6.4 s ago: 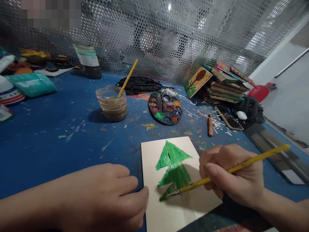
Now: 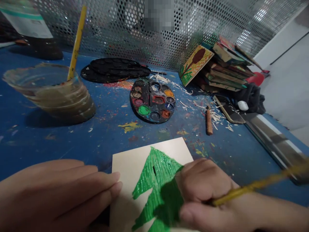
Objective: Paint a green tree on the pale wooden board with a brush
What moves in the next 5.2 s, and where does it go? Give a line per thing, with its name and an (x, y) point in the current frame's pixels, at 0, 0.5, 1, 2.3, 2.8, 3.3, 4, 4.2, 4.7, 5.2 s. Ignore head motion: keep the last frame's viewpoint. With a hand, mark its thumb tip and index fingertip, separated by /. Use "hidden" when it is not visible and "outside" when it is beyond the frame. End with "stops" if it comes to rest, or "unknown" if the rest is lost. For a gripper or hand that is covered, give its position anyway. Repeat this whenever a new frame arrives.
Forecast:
yellow paintbrush with green-stained tip: (251, 188) (288, 150) (278, 141) (247, 156) (251, 167) (256, 177) (239, 182) (239, 178) (235, 170) (240, 171)
right hand: (178, 208)/(211, 207) (259, 113)/(237, 114) (276, 112)/(257, 109) (210, 169)/(173, 167) (197, 198)/(172, 189) (202, 196)/(207, 203) (205, 186)/(214, 198) (207, 183)/(217, 194) (207, 179)/(217, 186) (209, 179)/(221, 185)

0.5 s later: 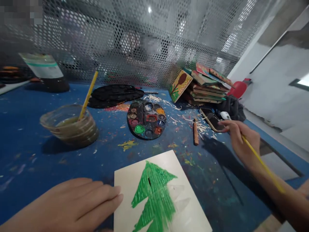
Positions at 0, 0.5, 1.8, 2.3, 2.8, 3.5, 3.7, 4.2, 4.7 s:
yellow paintbrush with green-stained tip: (255, 153) (254, 146) (213, 163) (219, 171) (225, 179) (212, 183) (212, 181) (210, 174) (214, 175)
right hand: (230, 125)/(217, 126) (246, 122)/(234, 120) (182, 174)/(162, 176) (180, 199)/(164, 196) (186, 198)/(190, 203) (190, 190)/(193, 198) (191, 188)/(196, 195) (192, 184)/(197, 189) (193, 184)/(200, 188)

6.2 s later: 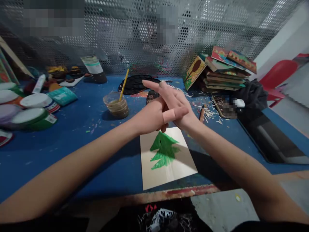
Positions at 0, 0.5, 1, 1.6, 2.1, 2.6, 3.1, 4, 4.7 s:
yellow paintbrush with green-stained tip: hidden (198, 138) (180, 82) (114, 94) (120, 116) (184, 84) (162, 94) (199, 97) (199, 142)
clear plastic cup of murky water: (116, 105) (116, 105) (115, 110) (115, 114) (117, 113) (114, 110) (112, 110) stops
thick yellow paint-flecked paintbrush: (124, 84) (124, 84) (125, 94) (136, 87) (130, 99) (124, 95) (123, 94) (121, 89) (121, 89)
left hand: (194, 107)/(186, 103) (112, 106)/(80, 73) (115, 107)/(113, 101) (122, 117)/(118, 107) (120, 114)/(118, 107) (122, 114)/(113, 103) (122, 113)/(111, 102) (128, 137)/(132, 137) (139, 138)/(141, 139)

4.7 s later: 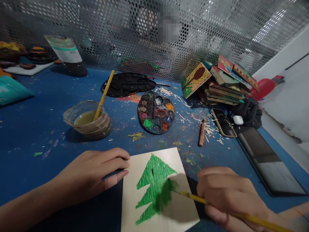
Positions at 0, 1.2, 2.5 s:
yellow paintbrush with green-stained tip: (227, 211) (230, 206) (234, 197)
right hand: (214, 211)/(209, 218) (213, 204)/(208, 211) (215, 195)/(216, 209)

